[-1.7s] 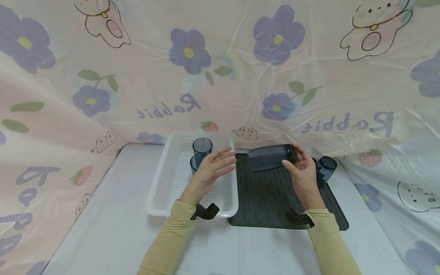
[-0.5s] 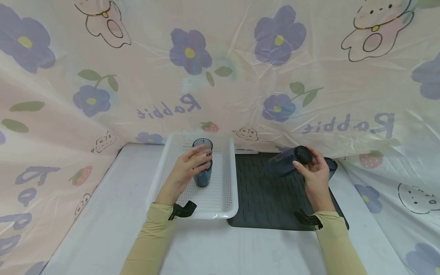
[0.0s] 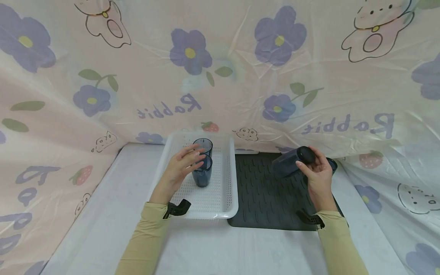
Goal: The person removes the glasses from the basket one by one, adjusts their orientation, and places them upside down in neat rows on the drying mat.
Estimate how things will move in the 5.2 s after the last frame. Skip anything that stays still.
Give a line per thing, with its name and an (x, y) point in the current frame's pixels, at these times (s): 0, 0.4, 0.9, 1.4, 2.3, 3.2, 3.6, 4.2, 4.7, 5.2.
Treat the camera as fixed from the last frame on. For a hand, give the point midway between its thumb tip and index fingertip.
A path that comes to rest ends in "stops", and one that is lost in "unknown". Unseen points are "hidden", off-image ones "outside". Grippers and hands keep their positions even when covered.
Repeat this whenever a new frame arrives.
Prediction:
dark blue translucent glass: (294, 161) (297, 163) (300, 165) (302, 166) (303, 167) (302, 167) (301, 168) (299, 171) stops
left hand: (200, 150) (191, 146) (188, 145) (188, 146) (196, 151) (198, 157) (198, 158) unknown
right hand: (307, 155) (309, 156) (311, 157) (312, 158) (312, 158) (311, 159) (310, 160) (309, 162) stops

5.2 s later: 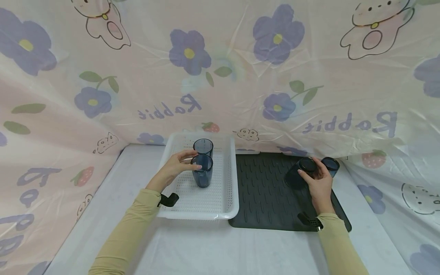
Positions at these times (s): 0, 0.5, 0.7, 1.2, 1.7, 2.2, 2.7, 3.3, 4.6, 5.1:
dark blue translucent glass: (202, 172) (202, 172) (202, 172) (202, 172) (201, 173) (202, 173) (201, 174) (198, 174) (192, 173) (192, 171)
left hand: (200, 160) (200, 162) (201, 163) (200, 164) (201, 165) (202, 167) (202, 168) (199, 168) (189, 165) (189, 163)

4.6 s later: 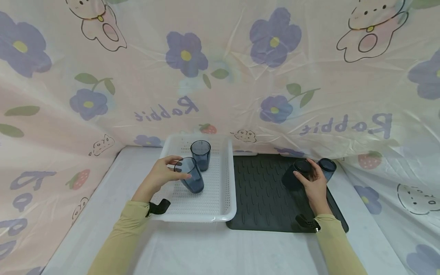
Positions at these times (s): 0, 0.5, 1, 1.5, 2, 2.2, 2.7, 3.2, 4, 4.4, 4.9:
dark blue translucent glass: (190, 175) (190, 173) (190, 170) (192, 168) (200, 166) (202, 166) (210, 163) (214, 163) (226, 158) (229, 157) (234, 156)
left hand: (187, 167) (186, 165) (184, 163) (183, 161) (187, 160) (191, 160) (196, 156) (201, 157) (211, 152) (215, 152) (220, 151)

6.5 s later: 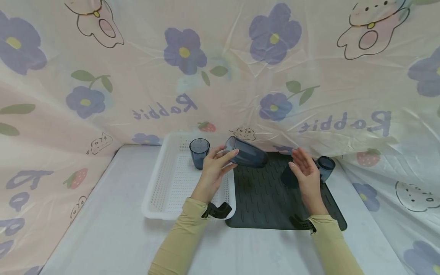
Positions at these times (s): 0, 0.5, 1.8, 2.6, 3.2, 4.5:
dark blue translucent glass: (246, 154) (249, 155) (251, 157) (252, 155) (265, 152) (281, 159)
left hand: (232, 148) (235, 149) (237, 152) (234, 153) (227, 153) (188, 146)
right hand: (298, 156) (290, 156) (267, 161) (269, 155) (286, 149) (297, 151)

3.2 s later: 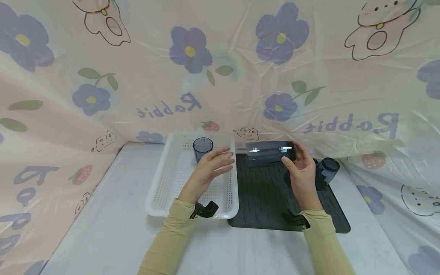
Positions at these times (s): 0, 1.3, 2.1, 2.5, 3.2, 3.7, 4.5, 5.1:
dark blue translucent glass: (269, 153) (285, 159) (286, 162) (285, 164) (284, 169) (282, 172) stops
left hand: (231, 153) (192, 145) (188, 143) (189, 142) (193, 141) (194, 139) (197, 139) (199, 140)
right hand: (290, 149) (302, 152) (300, 155) (298, 157) (294, 160) (291, 163) (289, 165) (287, 166)

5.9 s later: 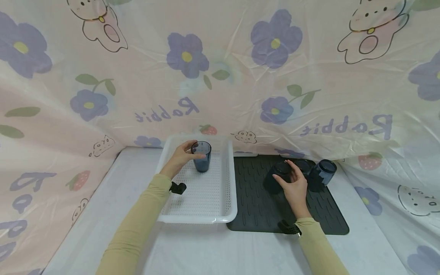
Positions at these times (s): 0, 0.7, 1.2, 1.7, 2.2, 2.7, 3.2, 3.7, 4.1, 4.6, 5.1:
dark blue translucent glass: (201, 157) (201, 157) (201, 158) (201, 160) (198, 155) (201, 154) (208, 152) (212, 152) (216, 153) (219, 155) (225, 154)
left hand: (202, 148) (203, 149) (203, 151) (202, 151) (197, 146) (198, 145) (203, 145) (205, 146) (208, 147) (209, 150) (215, 150)

